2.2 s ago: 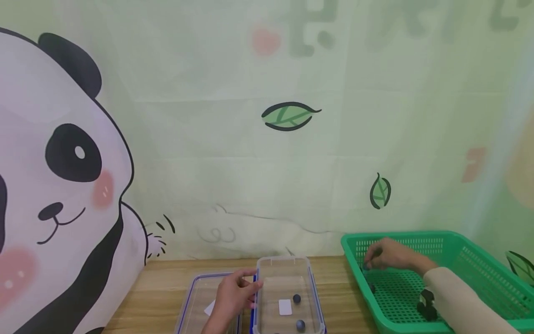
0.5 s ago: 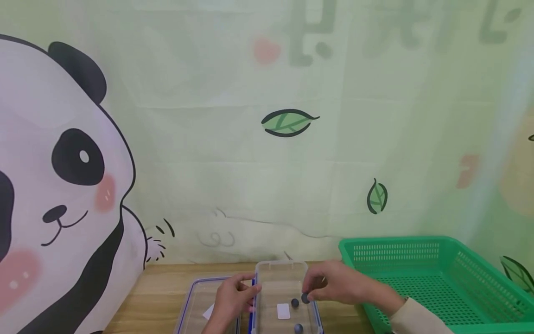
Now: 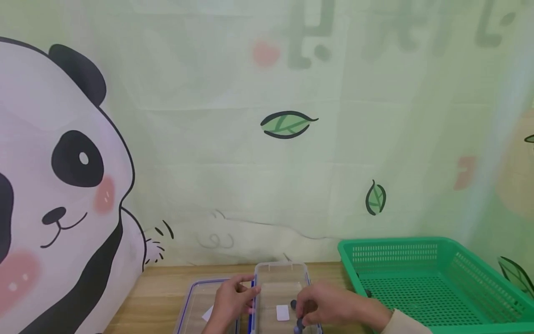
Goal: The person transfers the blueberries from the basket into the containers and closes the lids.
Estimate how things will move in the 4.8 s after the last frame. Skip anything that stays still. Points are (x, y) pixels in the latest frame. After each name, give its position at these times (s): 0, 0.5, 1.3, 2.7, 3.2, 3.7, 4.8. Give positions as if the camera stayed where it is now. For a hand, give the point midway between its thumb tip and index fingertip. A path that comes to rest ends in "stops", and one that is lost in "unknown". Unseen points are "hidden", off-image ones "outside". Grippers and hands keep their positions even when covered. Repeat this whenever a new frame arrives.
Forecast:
blueberry: (300, 324) (301, 328) outside stops
blueberry: (369, 293) (369, 293) (369, 293) hidden (368, 292) (368, 286) (341, 256)
right hand: (295, 309) (295, 312) (325, 251) (353, 278) (357, 280) (357, 275) (332, 247)

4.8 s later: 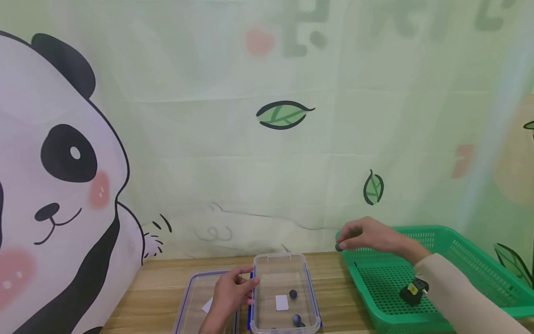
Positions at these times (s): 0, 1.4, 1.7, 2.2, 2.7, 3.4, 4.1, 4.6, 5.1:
blueberry: (339, 247) (303, 306) (305, 312) (305, 317) hidden hidden hidden hidden hidden
right hand: (330, 239) (296, 292) (298, 298) (298, 302) (300, 300) (324, 247) (347, 240) (349, 250) (348, 257)

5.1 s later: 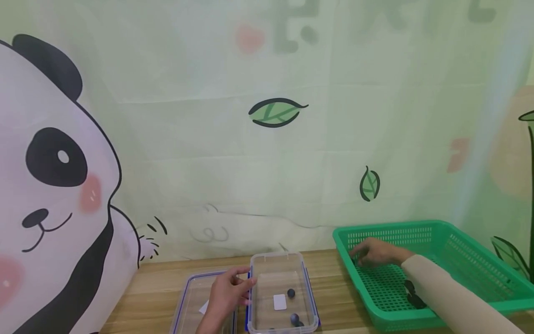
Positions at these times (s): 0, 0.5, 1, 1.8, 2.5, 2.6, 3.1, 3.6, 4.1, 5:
blueberry: (354, 261) (357, 265) (359, 267) (348, 235) (313, 253) (309, 258) (299, 278) (294, 298) (295, 310) hidden
right hand: (346, 254) (348, 257) (350, 256) (338, 228) (307, 246) (304, 250) (295, 269) (291, 286) (289, 296) (291, 294)

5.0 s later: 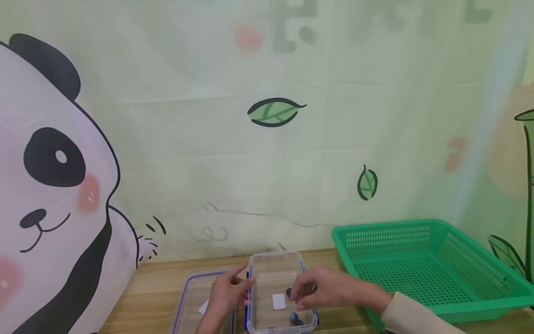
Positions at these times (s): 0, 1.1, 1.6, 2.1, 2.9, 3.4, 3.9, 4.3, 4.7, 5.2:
blueberry: hidden hidden hidden hidden hidden hidden hidden (366, 285) (367, 281) (365, 247)
right hand: (290, 293) (307, 259) (316, 251) (331, 239) (350, 242) (353, 260) (355, 273) (356, 279) (358, 270) (356, 242)

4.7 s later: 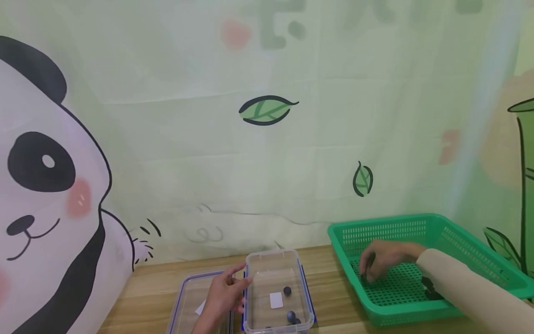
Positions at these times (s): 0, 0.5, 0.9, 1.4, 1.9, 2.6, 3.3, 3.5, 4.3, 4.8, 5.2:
blueberry: (364, 277) (362, 244) (348, 237) (319, 246) (297, 272) (279, 316) (261, 325) stops
right hand: (355, 267) (352, 239) (340, 232) (312, 240) (291, 265) (273, 302) (279, 284) (289, 268) (340, 235) (345, 250) (349, 262)

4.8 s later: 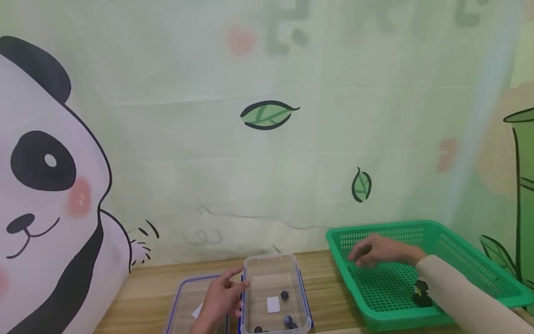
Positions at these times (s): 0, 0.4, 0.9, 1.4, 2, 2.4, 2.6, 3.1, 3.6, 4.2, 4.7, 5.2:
blueberry: hidden hidden (356, 277) (360, 275) (349, 248) (335, 238) (321, 241) (293, 274) (275, 312) (261, 280) stops
right hand: (343, 255) (347, 266) (348, 269) (351, 266) (338, 241) (327, 232) (314, 235) (288, 265) (271, 298) (271, 301) (272, 288) (293, 255)

